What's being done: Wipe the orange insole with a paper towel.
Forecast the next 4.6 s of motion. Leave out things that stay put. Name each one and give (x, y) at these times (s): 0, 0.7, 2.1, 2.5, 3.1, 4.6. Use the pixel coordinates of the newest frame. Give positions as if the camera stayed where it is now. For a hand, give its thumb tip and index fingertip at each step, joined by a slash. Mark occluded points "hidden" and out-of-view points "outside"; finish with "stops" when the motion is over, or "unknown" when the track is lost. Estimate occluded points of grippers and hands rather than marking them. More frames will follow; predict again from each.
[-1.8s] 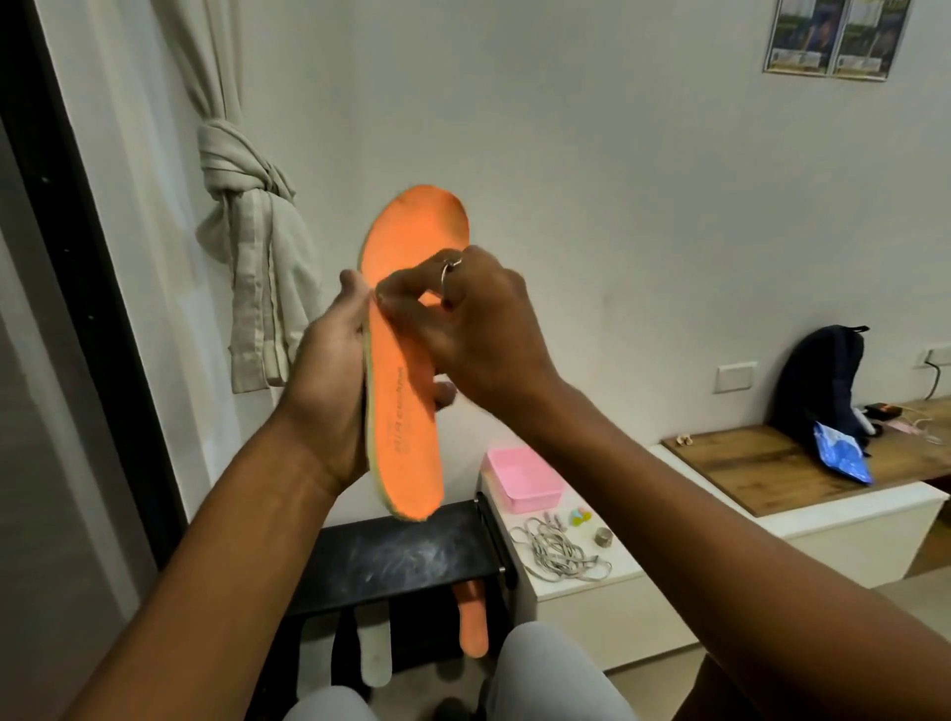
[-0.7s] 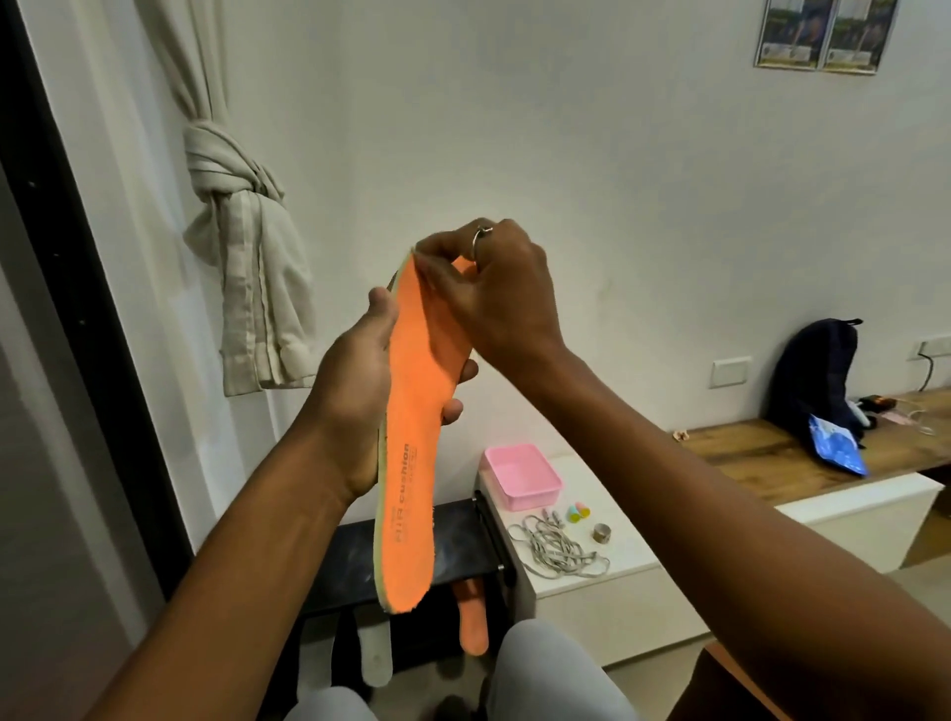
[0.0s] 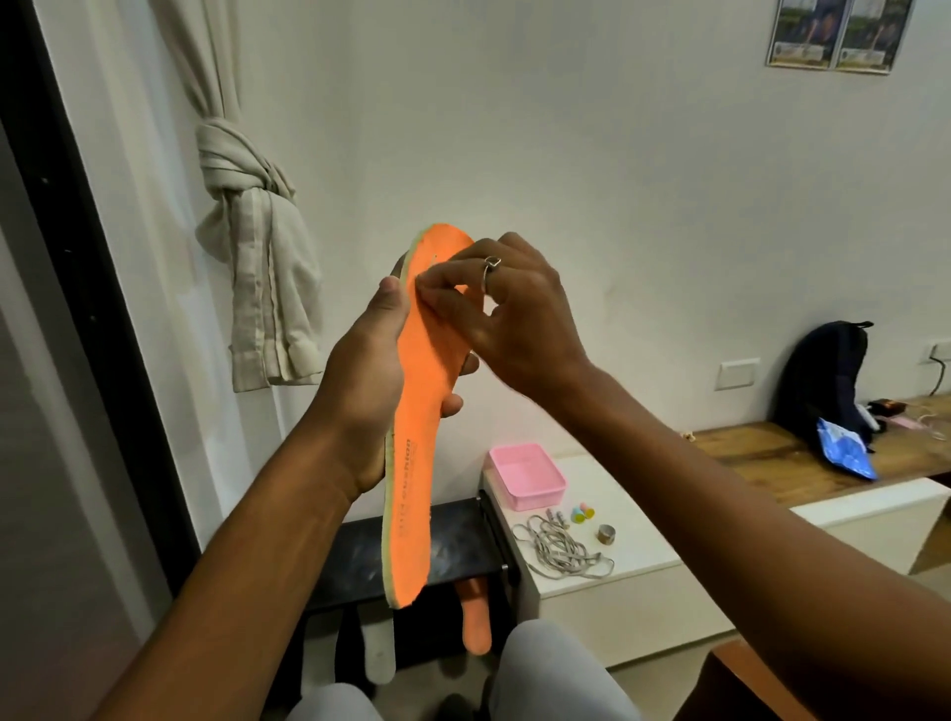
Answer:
orange insole: (419, 404) (425, 402) (394, 375) (420, 391) (412, 392) (444, 392)
left hand: (391, 279)/(447, 287) (402, 281)/(437, 284) (338, 260)/(413, 288) (369, 271)/(433, 291) (344, 267)/(441, 295) (392, 277)/(468, 302)
right hand: (438, 283)/(432, 276) (465, 319)/(456, 316) (410, 386)/(402, 378) (442, 298)/(435, 289) (387, 385)/(384, 369) (444, 315)/(441, 301)

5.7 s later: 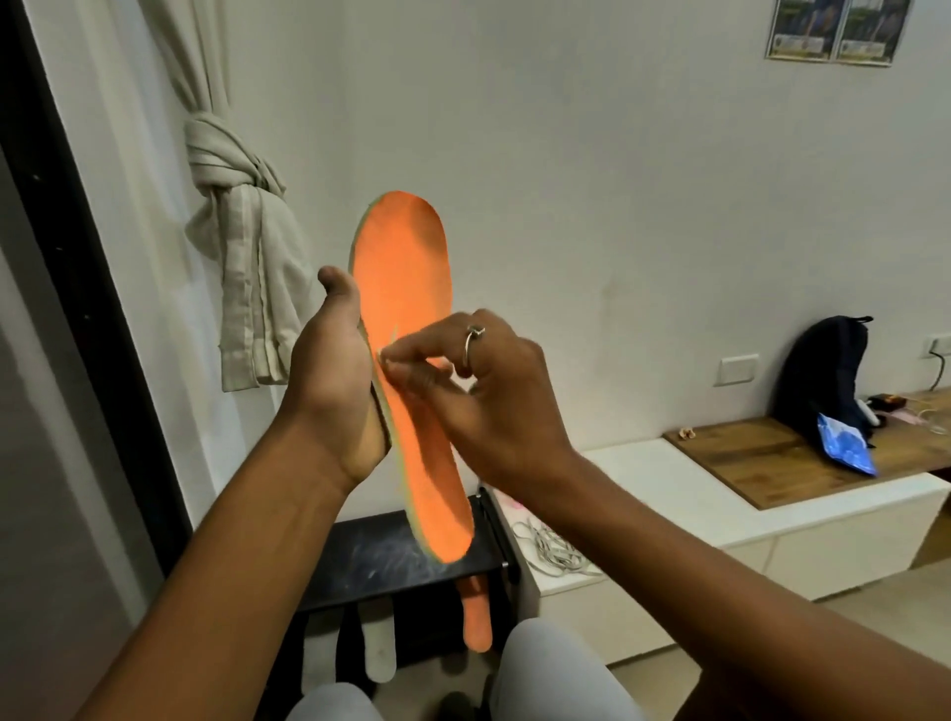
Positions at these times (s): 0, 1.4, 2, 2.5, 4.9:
orange insole: (410, 372) (373, 383) (394, 518) (423, 609) (424, 612)
small crumpled paper towel: (383, 357) (396, 378) (428, 427) (447, 507) (461, 504)
left hand: (330, 262)/(431, 289) (314, 282)/(392, 312) (387, 478)/(381, 485) (418, 594)/(420, 600) (473, 612)/(476, 620)
right hand: (403, 367)/(400, 352) (410, 387)/(411, 369) (431, 429)/(431, 416) (445, 505)/(446, 498) (461, 501)/(463, 495)

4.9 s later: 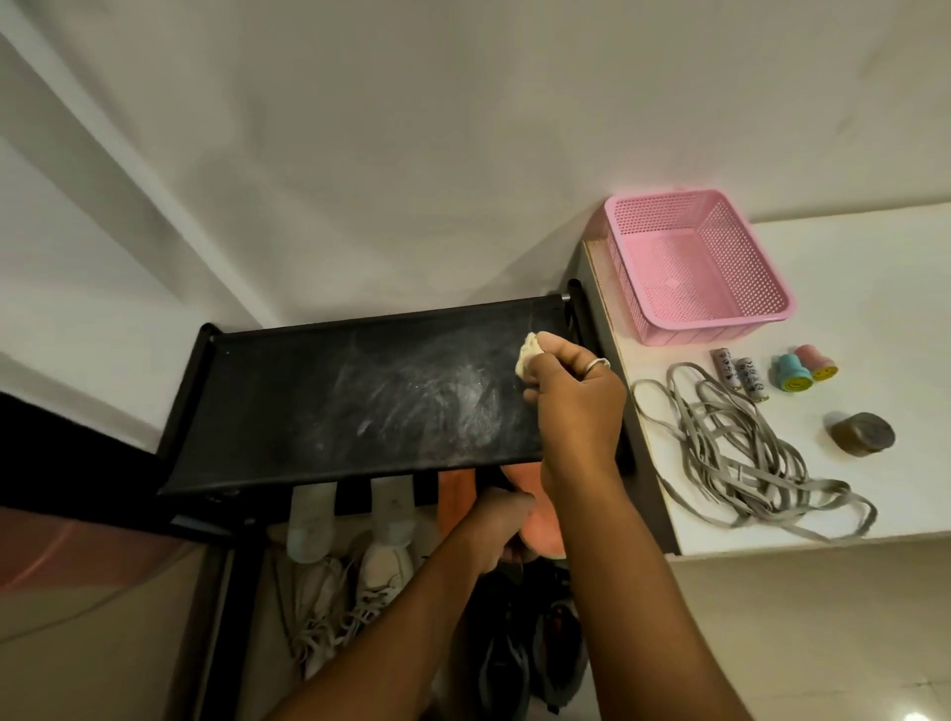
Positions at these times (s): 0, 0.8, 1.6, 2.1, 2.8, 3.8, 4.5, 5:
orange insole: (538, 508) outside hidden hidden hidden hidden hidden hidden
small crumpled paper towel: (529, 357) (520, 546) hidden hidden hidden hidden hidden hidden
left hand: (534, 504)/(538, 512) outside/(345, 716) unknown
right hand: (530, 352)/(536, 336) (555, 545)/(528, 491) unknown

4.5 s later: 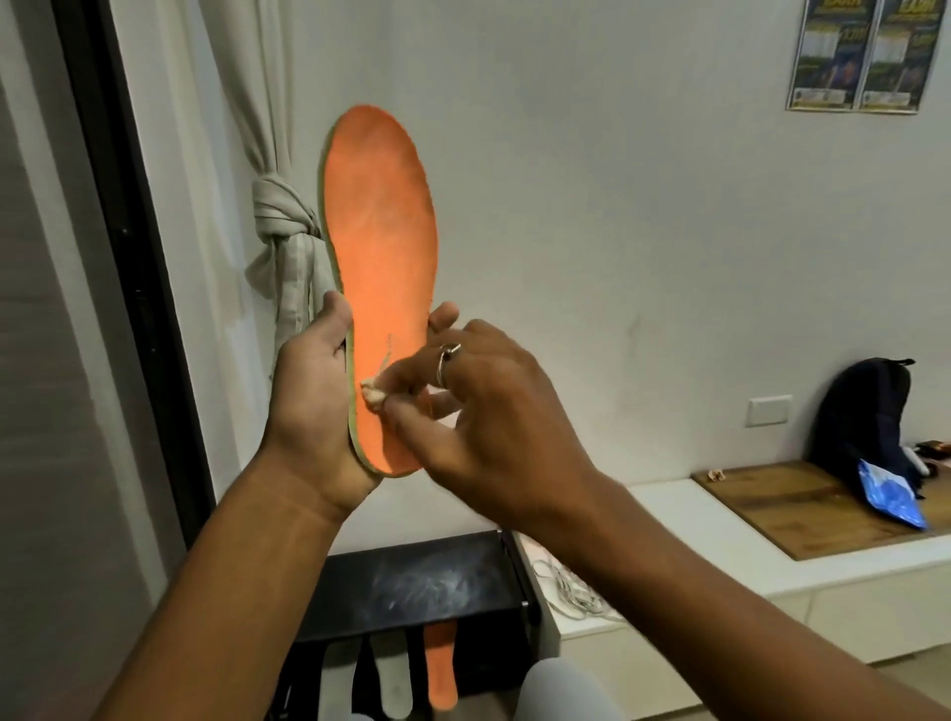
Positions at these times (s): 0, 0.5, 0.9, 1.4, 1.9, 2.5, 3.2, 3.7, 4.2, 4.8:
orange insole: (386, 290) (351, 289) (399, 302) (438, 297) (438, 322) (455, 318) (439, 371) (397, 359) (407, 347) (447, 375)
small crumpled paper towel: (373, 394) (375, 442) (393, 376) (419, 334) (423, 325) (428, 363) (428, 341) (383, 401) (389, 370) (434, 327)
left hand: (337, 293)/(435, 312) (305, 286)/(405, 288) (351, 298)/(457, 315) (396, 313)/(502, 327) (407, 315)/(489, 311) (412, 309)/(513, 322) (401, 331)/(468, 325) (355, 303)/(437, 305) (381, 325)/(438, 316) (404, 323)/(469, 328)
right hand: (391, 399)/(388, 386) (391, 441)/(391, 428) (405, 374)/(404, 365) (435, 335)/(431, 329) (438, 329)/(431, 323) (440, 365)/(435, 358) (430, 342)/(432, 340) (387, 404)/(390, 396) (402, 372)/(399, 367) (442, 329)/(440, 322)

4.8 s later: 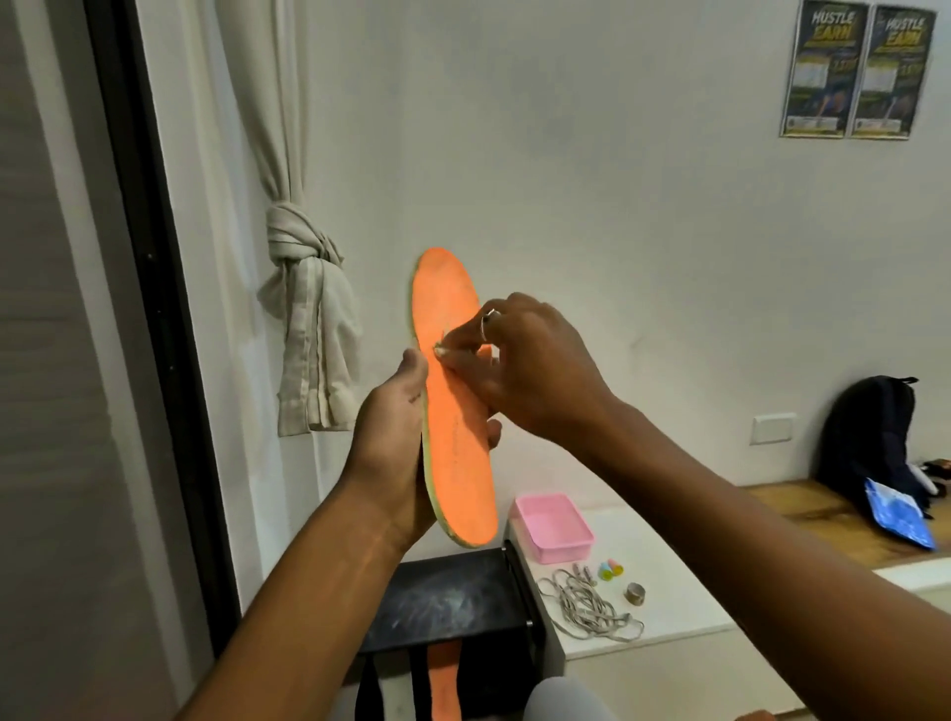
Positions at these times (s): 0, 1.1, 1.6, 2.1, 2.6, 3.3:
orange insole: (453, 395) (453, 423) (451, 482) (457, 488) (454, 487) (442, 485)
small crumpled paper towel: (441, 351) (433, 381) (422, 400) (444, 342) (458, 313) (441, 350)
left hand: (414, 347)/(474, 351) (413, 341)/(490, 355) (385, 331)/(496, 355) (407, 332)/(506, 343) (426, 325)/(521, 348) (413, 327)/(506, 349)
right hand: (449, 352)/(447, 346) (442, 382)/(435, 373) (428, 398)/(424, 391) (453, 341)/(449, 336) (463, 311)/(459, 313) (448, 352)/(446, 349)

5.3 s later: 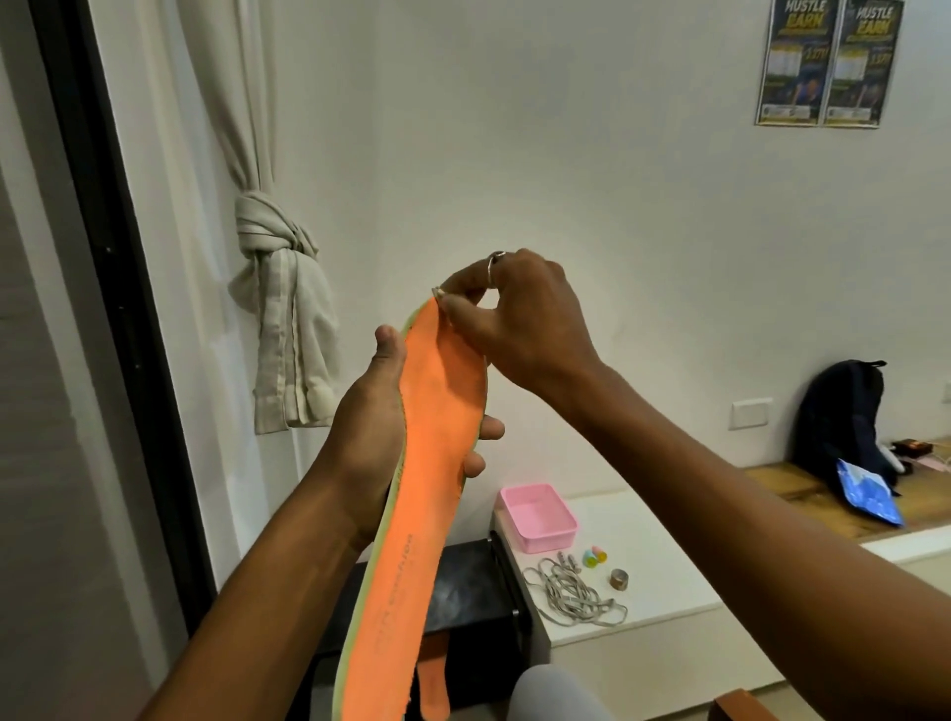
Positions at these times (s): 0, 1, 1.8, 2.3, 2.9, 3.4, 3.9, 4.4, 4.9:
orange insole: (428, 483) (432, 487) (412, 495) (408, 492) (404, 487) (395, 482) (416, 498) stops
small crumpled paper towel: (438, 293) (457, 348) (385, 378) (383, 385) (409, 384) (425, 430) (425, 377) (432, 346) (437, 332)
left hand: (397, 321)/(483, 345) (394, 325)/(480, 346) (361, 320)/(468, 359) (349, 317)/(461, 344) (387, 304)/(433, 335) (370, 323)/(421, 351) (377, 328)/(436, 351) (356, 304)/(434, 349) (392, 335)/(475, 352)
right hand: (444, 292)/(439, 289) (468, 343)/(470, 349) (395, 387)/(391, 387) (394, 389)/(390, 388) (423, 365)/(439, 369) (438, 403)/(460, 403) (435, 374)/(435, 372) (443, 350)/(439, 346) (443, 333)/(441, 333)

